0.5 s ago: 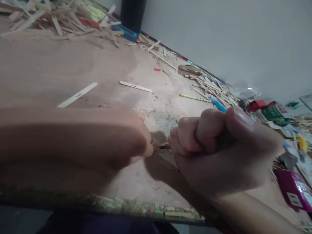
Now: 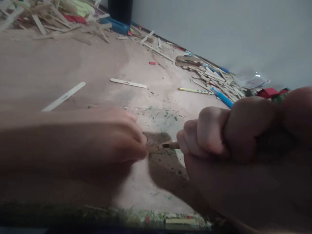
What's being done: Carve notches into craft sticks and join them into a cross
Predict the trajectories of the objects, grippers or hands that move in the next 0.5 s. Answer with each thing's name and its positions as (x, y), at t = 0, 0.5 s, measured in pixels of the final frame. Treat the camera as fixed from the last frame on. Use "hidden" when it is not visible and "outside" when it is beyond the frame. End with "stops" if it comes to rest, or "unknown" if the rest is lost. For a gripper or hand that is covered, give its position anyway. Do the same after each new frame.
wooden-handled carving knife: (210, 144) (196, 142)

